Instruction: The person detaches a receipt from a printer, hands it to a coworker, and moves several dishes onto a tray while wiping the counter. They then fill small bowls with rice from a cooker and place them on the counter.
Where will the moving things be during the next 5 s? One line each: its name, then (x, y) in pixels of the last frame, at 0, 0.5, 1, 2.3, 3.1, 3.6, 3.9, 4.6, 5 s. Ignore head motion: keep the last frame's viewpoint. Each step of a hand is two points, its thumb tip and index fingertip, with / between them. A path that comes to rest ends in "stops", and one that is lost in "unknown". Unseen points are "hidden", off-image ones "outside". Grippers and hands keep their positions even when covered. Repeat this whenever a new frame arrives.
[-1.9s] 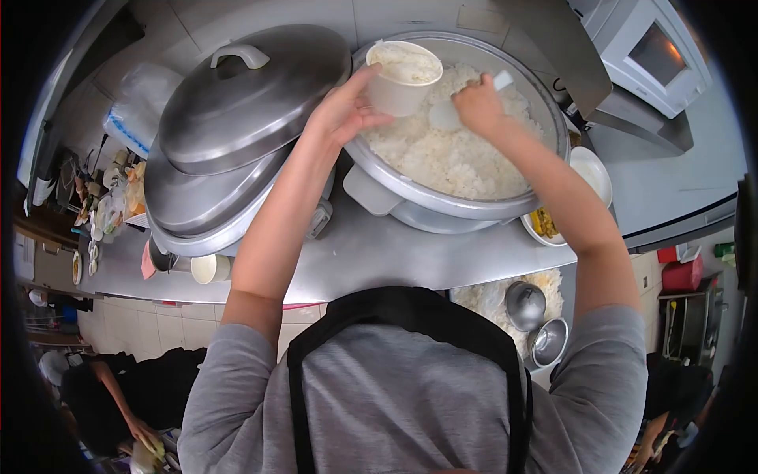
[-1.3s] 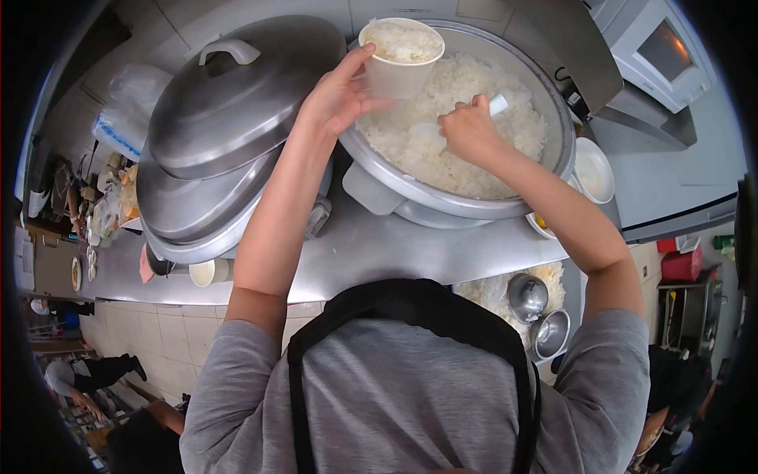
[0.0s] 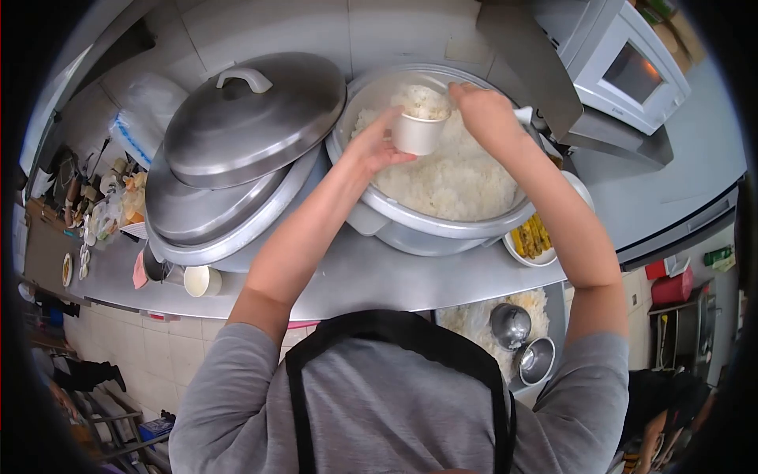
white paper rice cup: (419, 123) (415, 122) (416, 117) (327, 161) (372, 261) stops
white paper rice cup: (201, 281) (201, 281) (201, 281) (201, 281) (201, 281) (182, 290) (120, 252) (246, 118) (290, 95)
white plastic rice paddle: (486, 110) (472, 111) (459, 103) (488, 105) (456, 99) (462, 113) (465, 121) (458, 148) (451, 169)
left hand: (401, 103)/(398, 121) (397, 102)/(398, 114) (392, 109)/(397, 114) (291, 177)/(319, 163) (233, 287)/(234, 294) (177, 295)/(178, 290) (109, 266)/(115, 250) (199, 139)/(230, 117) (245, 110)/(284, 107)
right hand: (473, 103)/(458, 88) (467, 116)/(443, 106) (471, 113)/(448, 93) (473, 98)/(462, 85) (432, 109)/(426, 107) (426, 136)/(426, 137) (456, 130)/(456, 133) (440, 164)/(446, 164) (435, 183)/(440, 183)

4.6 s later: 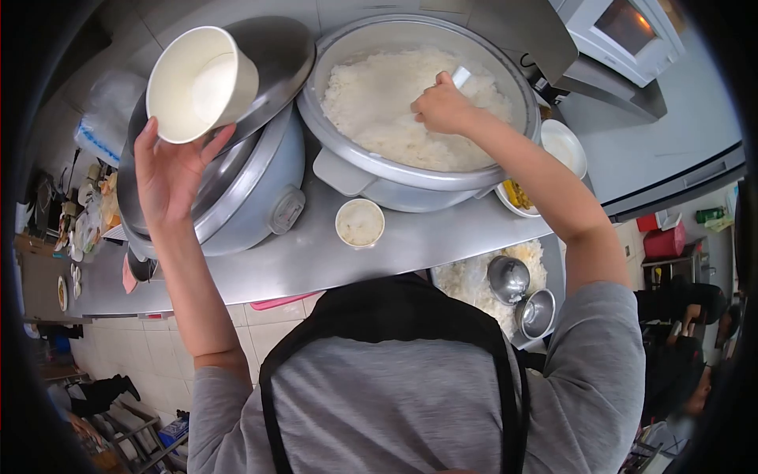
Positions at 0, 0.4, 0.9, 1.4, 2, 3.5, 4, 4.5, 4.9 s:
white paper rice cup: (201, 85) (249, 51) (339, 51) (402, 64) (353, 38) (401, 68) (384, 53) (359, 52) (370, 52)
white plastic rice paddle: (443, 95) (437, 117) (461, 135) (449, 17) (435, 75) (454, 30) (438, 25) (453, 122) (462, 150)
left hand: (151, 118)/(184, 88) (198, 75)/(244, 67) (308, 57)/(311, 59) (382, 47)/(386, 73) (317, 32)/(337, 51) (386, 47)/(385, 72) (370, 33)/(376, 57) (330, 41)/(339, 57) (338, 40)/(348, 56)
right hand: (424, 113)/(430, 113) (421, 133)/(426, 133) (459, 128)/(460, 133) (461, 26)/(447, 21) (421, 90)/(421, 94) (445, 38)/(437, 33) (434, 37)/(421, 34) (452, 128)/(459, 127) (465, 150)/(467, 149)

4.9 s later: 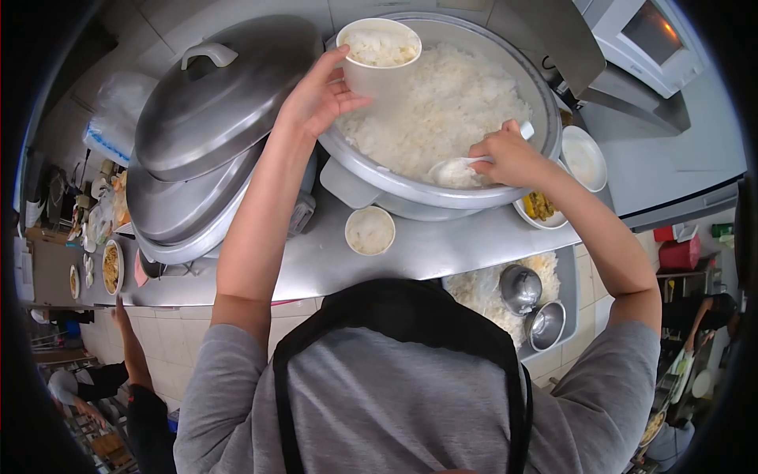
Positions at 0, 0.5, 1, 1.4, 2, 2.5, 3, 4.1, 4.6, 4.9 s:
white paper rice cup: (378, 58) (393, 68) (408, 73) (401, 72) (395, 52) (386, 45) (387, 46) (191, 130) (101, 329) (111, 357)
white plastic rice paddle: (477, 164) (493, 59) (468, 28) (448, 62) (472, 31) (468, 23) (439, 25) (470, 66) (482, 88) (513, 15)
left hand: (343, 45)/(357, 60) (370, 62)/(374, 73) (382, 51)/(392, 73) (369, 50)/(383, 71) (367, 52)/(375, 60) (360, 49)/(372, 54) (364, 52)/(369, 53) (157, 176)/(192, 145) (102, 349)/(107, 331) (112, 373)/(117, 361)
right hand: (480, 164)/(483, 162) (503, 70)/(505, 72) (484, 42)/(463, 25) (471, 67)/(431, 48) (486, 52)/(468, 24) (477, 42)/(467, 14) (460, 47)/(447, 24) (463, 72)/(463, 66) (469, 94)/(466, 86) (489, 36)/(494, 30)

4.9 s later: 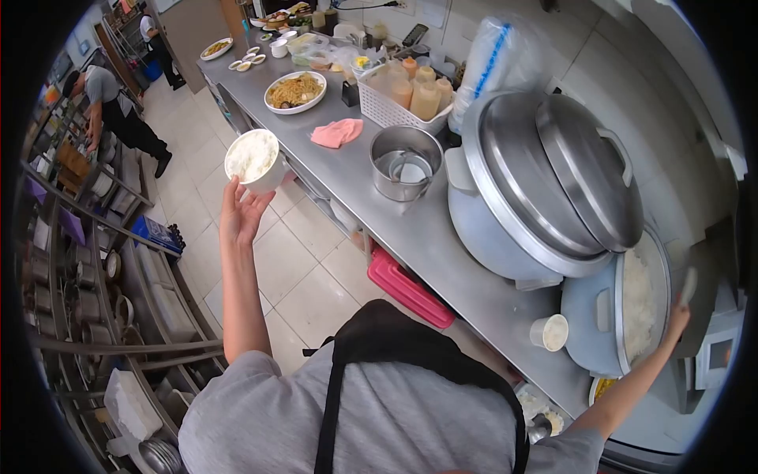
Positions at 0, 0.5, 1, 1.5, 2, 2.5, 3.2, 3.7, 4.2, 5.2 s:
white paper rice cup: (550, 333) (550, 333) (550, 333) (550, 333) (550, 333) (550, 333) (550, 333) (551, 332) (530, 325) (354, 114)
white paper rice cup: (255, 160) (239, 171) (248, 188) (257, 180) (311, 169) (356, 195) (358, 211) (359, 223) (213, 242) (242, 134)
white plastic rice paddle: (687, 294) (668, 216) (407, 142) (405, 159) stops
steel rice cooker lid with white handle: (590, 172) (590, 172) (590, 172) (583, 169) (654, 245) (640, 296) (638, 300) (649, 300) stops
left hand: (235, 174)/(249, 170) (219, 184)/(234, 182) (229, 203)/(246, 198) (238, 190)/(252, 187) (288, 179)/(301, 176) (335, 212)/(342, 200) unknown
right hand: (675, 298)/(677, 295) (654, 224)/(659, 212) (394, 133)/(396, 131) (616, 141)/(620, 132) (694, 234)/(698, 225) (676, 290)/(681, 284) (676, 292)/(682, 284) (546, 345)/(578, 324) (523, 328)/(553, 306) (306, 122)/(309, 102)

